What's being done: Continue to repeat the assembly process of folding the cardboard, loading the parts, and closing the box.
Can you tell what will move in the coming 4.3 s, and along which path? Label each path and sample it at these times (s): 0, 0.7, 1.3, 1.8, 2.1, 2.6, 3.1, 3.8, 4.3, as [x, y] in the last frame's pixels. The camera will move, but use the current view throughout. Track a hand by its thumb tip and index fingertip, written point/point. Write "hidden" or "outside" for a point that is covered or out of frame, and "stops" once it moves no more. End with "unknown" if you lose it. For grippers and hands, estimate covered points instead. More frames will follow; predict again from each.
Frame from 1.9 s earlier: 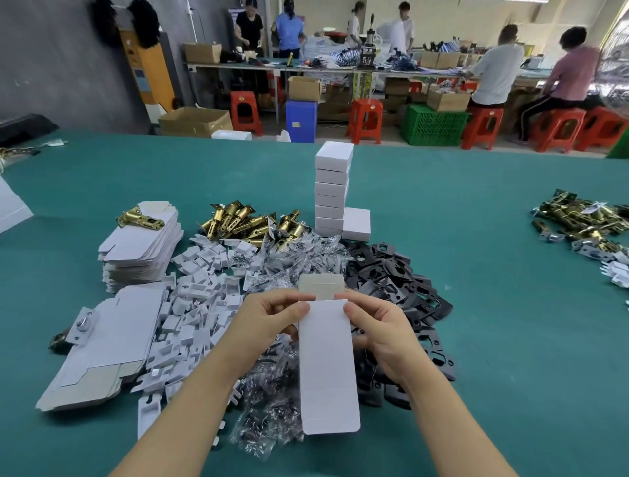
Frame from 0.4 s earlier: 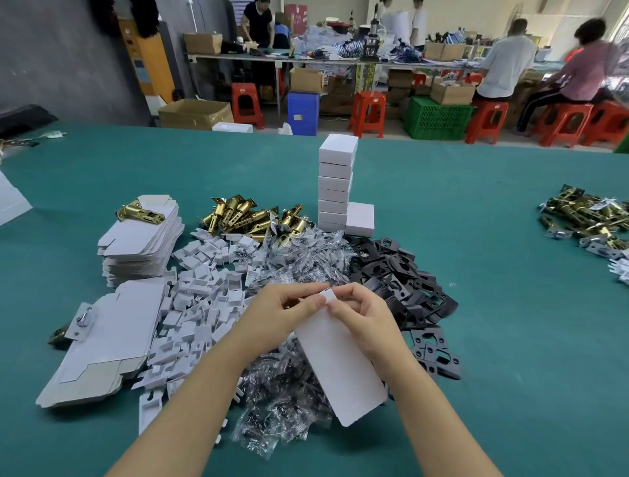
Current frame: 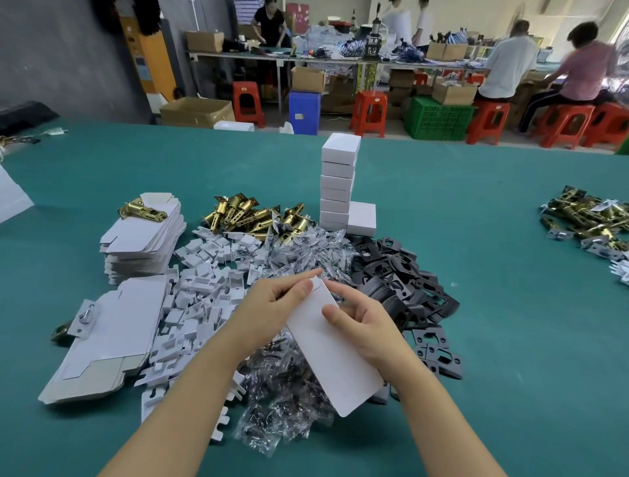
small white cardboard box: [332, 346] [337, 352] [343, 356] [343, 361] [347, 361] [351, 351] [358, 320] [336, 261] [342, 257]
left hand: [308, 279]/[323, 271] [311, 280]/[325, 284] [313, 295]/[335, 274] [298, 309]/[333, 283] [327, 298]/[338, 274] [321, 294]/[339, 276] [322, 324]/[342, 284] [317, 271]/[314, 259] [261, 230]/[258, 241]
right hand: [320, 304]/[317, 279] [331, 306]/[318, 285] [330, 305]/[318, 288] [334, 306]/[316, 299] [332, 304]/[313, 297] [341, 299]/[329, 281] [361, 287]/[342, 290] [331, 284]/[342, 267] [334, 280]/[350, 265]

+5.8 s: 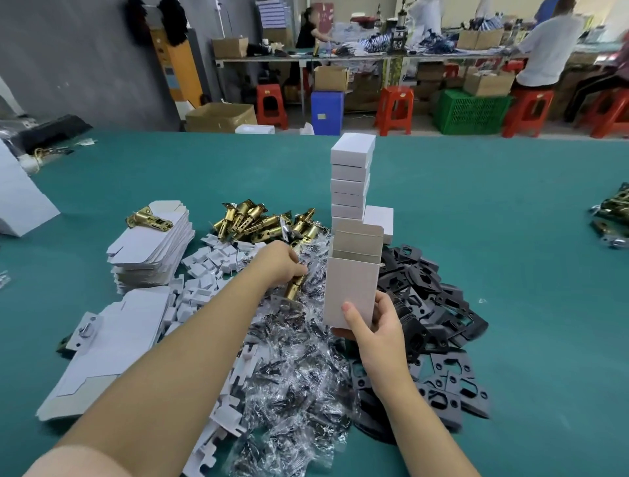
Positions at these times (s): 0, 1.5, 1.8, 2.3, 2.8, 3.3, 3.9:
small white cardboard box: [353, 280] [347, 286] [347, 285] [336, 286] stops
brass door latch: [294, 287] [346, 246] hidden hidden hidden hidden hidden
white plastic insert: hidden hidden hidden hidden hidden [244, 291] [316, 242]
left hand: [307, 268]/[299, 268] [349, 252]/[356, 244] [347, 253]/[360, 253] [277, 237]/[279, 245] [237, 290]/[240, 273] [230, 286]/[238, 286] [300, 234]/[304, 238]
right hand: [344, 305]/[356, 290] [341, 303]/[346, 284] [341, 304]/[348, 286] [338, 311]/[346, 288] stops

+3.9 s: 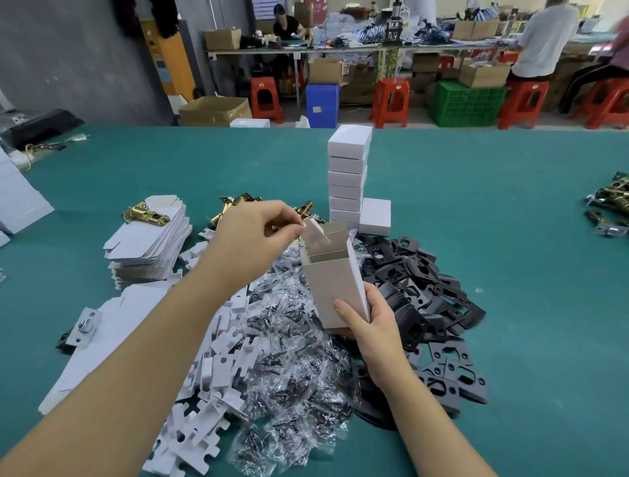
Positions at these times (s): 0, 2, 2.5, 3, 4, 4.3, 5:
small white cardboard box: [334, 279] hidden hidden [344, 281] [341, 284] [355, 273] [358, 272]
left hand: [299, 226]/[303, 230] [396, 322]/[415, 303] unknown

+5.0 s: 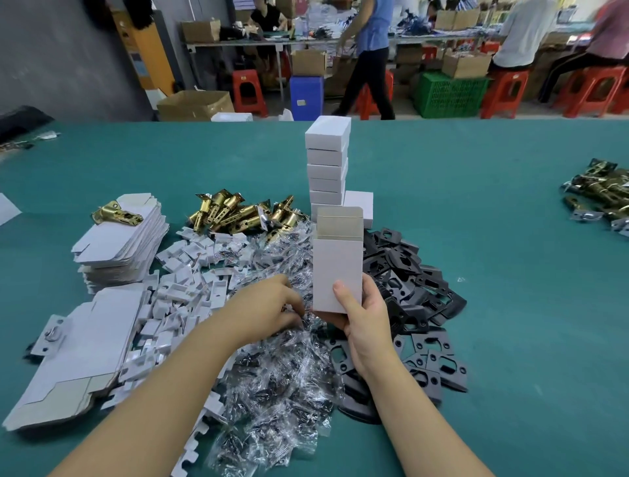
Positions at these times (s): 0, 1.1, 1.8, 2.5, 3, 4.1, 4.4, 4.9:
small white cardboard box: [338, 267] [337, 267] [335, 267] [330, 267] [324, 273] [324, 270] [325, 269] [316, 289]
small clear bag of screws: hidden [289, 296] [290, 298] [275, 261] [328, 241] hidden hidden hidden
left hand: [304, 320]/[306, 317] [291, 299]/[284, 292] [279, 304]/[283, 299] [268, 262]/[270, 262] [325, 230]/[326, 230] [293, 248]/[319, 240] [305, 261]/[300, 210] [300, 283]/[303, 238]
right hand: [332, 284]/[339, 272] [332, 286]/[338, 272] [330, 286]/[337, 272] [327, 289]/[335, 272] [320, 296]/[327, 276] [319, 290]/[325, 271] [320, 289]/[325, 269] [327, 292]/[336, 257]

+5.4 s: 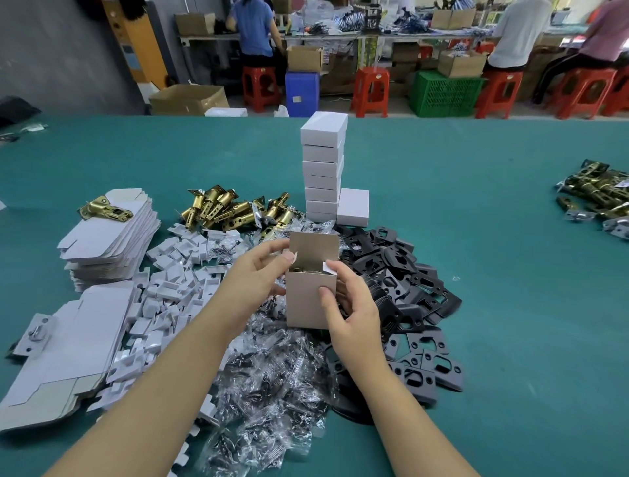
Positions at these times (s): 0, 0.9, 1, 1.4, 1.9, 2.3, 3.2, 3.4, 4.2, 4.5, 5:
small white cardboard box: [312, 289] [308, 297] [310, 298] [311, 299] [309, 298] [310, 298] [308, 298] [308, 298] [310, 302] [309, 299] [315, 280]
left hand: [290, 253]/[295, 238] [292, 275]/[307, 280] [306, 276]/[308, 278] [311, 290]/[320, 258] [306, 281]/[319, 257] [312, 288]/[323, 258] [305, 276]/[318, 259] [306, 276]/[319, 260] [305, 290]/[326, 269] [304, 297]/[313, 250] [302, 290]/[311, 265]
right hand: [324, 289]/[326, 263] [327, 285]/[337, 256] [332, 288]/[331, 258] [328, 285]/[330, 260] [321, 287]/[329, 257] [324, 285]/[329, 260] [334, 282]/[328, 258] [333, 277]/[326, 257] [333, 288]/[326, 272] [332, 287]/[325, 276] [363, 273]/[355, 261]

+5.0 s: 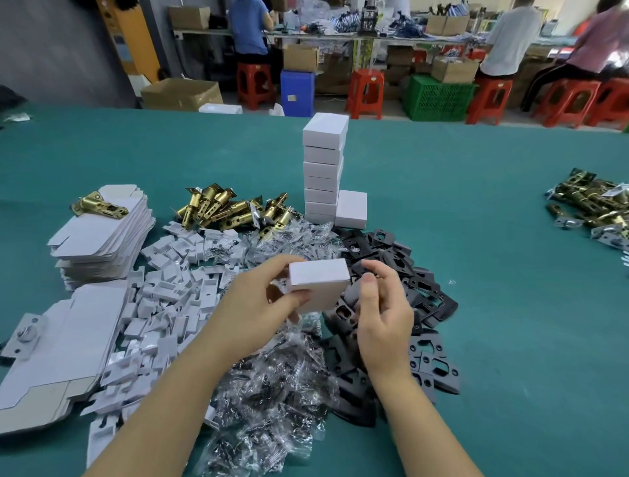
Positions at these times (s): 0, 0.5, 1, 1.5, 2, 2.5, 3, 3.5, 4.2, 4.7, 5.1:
small white cardboard box: [318, 283] [367, 234] [363, 197] [353, 200] stops
flat white cardboard box blank: [63, 341] [63, 341] [63, 341] [63, 341] [63, 341] [63, 341] [63, 341] [63, 341] [63, 341] [32, 359] [47, 343]
left hand: [305, 292]/[315, 267] [293, 270]/[282, 225] [296, 269]/[286, 244] [297, 268]/[288, 246] [298, 270]/[292, 248] [283, 256]/[291, 256] [268, 241]/[277, 244] [118, 298]/[109, 289] [106, 311]/[111, 306] [100, 313]/[111, 310] [118, 283]/[129, 283]
right hand: [367, 276]/[358, 264] [381, 235]/[374, 235] [374, 196]/[378, 197] [369, 198]/[368, 198] [376, 201]/[389, 198] [285, 351]/[287, 326] [285, 353]/[284, 342] stops

